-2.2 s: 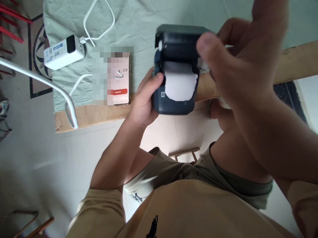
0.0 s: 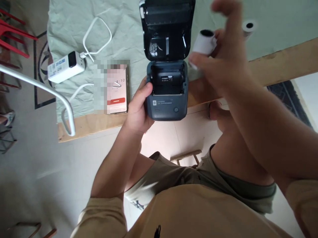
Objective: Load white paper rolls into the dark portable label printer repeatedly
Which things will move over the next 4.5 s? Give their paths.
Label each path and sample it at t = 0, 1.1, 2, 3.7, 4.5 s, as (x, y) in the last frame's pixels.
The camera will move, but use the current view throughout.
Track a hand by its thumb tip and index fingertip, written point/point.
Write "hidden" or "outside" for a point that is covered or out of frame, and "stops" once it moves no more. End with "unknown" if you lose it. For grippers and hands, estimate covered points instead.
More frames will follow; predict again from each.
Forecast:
dark portable label printer: (167, 86) (170, 89) (169, 89) (160, 86) (175, 89)
white paper roll with wide black core: (203, 46) (175, 73) (170, 88) hidden (176, 85)
left hand: (149, 82)/(160, 75) (157, 83)/(162, 72) (163, 95)/(162, 80) (138, 80)/(151, 82) (165, 84)/(170, 73)
right hand: (198, 59)/(206, 15) (179, 77)/(174, 74) (190, 61)/(185, 33) (168, 90)/(167, 46) (177, 91)/(173, 76)

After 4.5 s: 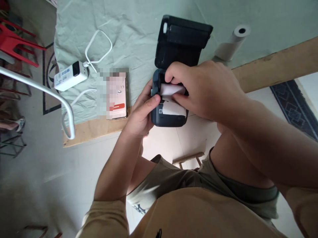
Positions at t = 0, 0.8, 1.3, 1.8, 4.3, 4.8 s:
dark portable label printer: (170, 95) (164, 91) (165, 90) (164, 91) (163, 94) (162, 96)
white paper roll with narrow core: (234, 42) (234, 42) (230, 45) (251, 18) hidden hidden
white paper roll with wide black core: (172, 91) (195, 63) (196, 66) stops
left hand: (160, 91)/(165, 80) (147, 88)/(156, 80) (149, 88)/(156, 80) (149, 87)/(156, 80) (144, 92)/(155, 82) (145, 92)/(152, 91)
right hand: (173, 96)/(169, 82) (192, 78)/(192, 55) (220, 53)/(226, 25) (248, 21)/outside (169, 93)/(166, 66) (168, 107)/(164, 65)

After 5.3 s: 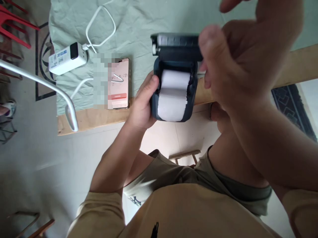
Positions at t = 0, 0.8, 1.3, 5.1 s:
white paper roll with narrow core: (175, 82) (181, 79) outside (236, 42)
white charging cable: (93, 48) (93, 48) (93, 48) (91, 65)
left hand: (147, 71)/(165, 74) (157, 71)/(171, 72) (157, 72)/(169, 72) (109, 100)/(111, 76)
right hand: (209, 30)/(220, 4) (188, 85)/(183, 64) (262, 6)/outside unknown

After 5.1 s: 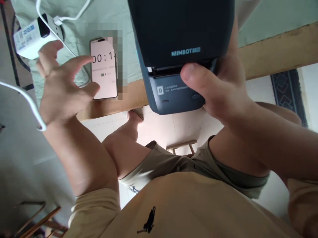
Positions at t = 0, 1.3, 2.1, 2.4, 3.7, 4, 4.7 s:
dark portable label printer: hidden (161, 55) (169, 57) (155, 52) (161, 56) (169, 60) (170, 63)
white paper roll with wide black core: (210, 30) (210, 30) (210, 30) (210, 30) hidden (176, 21) (160, 40)
white charging cable: (62, 43) (48, 24) stops
left hand: (94, 89)/(92, 58) (122, 42)/(166, 37) (129, 36)/(167, 45) (119, 42)/(155, 43) (127, 41)/(161, 43) (148, 52)/(166, 58) unknown

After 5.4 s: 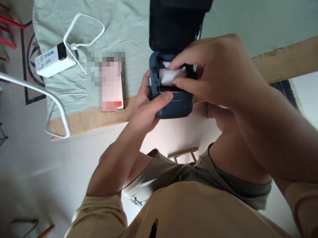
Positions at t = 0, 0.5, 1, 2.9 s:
left hand: (170, 87)/(162, 70) (153, 76)/(164, 77) (167, 94)/(161, 79) unknown

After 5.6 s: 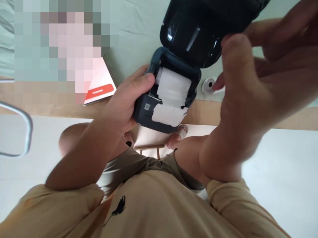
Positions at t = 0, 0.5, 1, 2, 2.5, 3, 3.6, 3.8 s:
dark portable label printer: (169, 86) (165, 92) (160, 89) (164, 83) (164, 84) (165, 84) (162, 86) (161, 86)
white paper roll with narrow core: (211, 87) (211, 87) (211, 87) (210, 89) (220, 91) (200, 97) hidden (150, 99)
white paper roll with wide black core: (173, 85) (174, 92) (198, 87) (253, 77) stops
left hand: (153, 74)/(164, 77) (160, 84)/(166, 73) (144, 70)/(152, 69) (149, 66)/(159, 67) (148, 69)/(157, 68) (152, 71)/(156, 67) (154, 75)/(156, 70) (159, 93)/(153, 73)
right hand: (216, 49)/(195, 47) (180, 95)/(173, 75) unknown

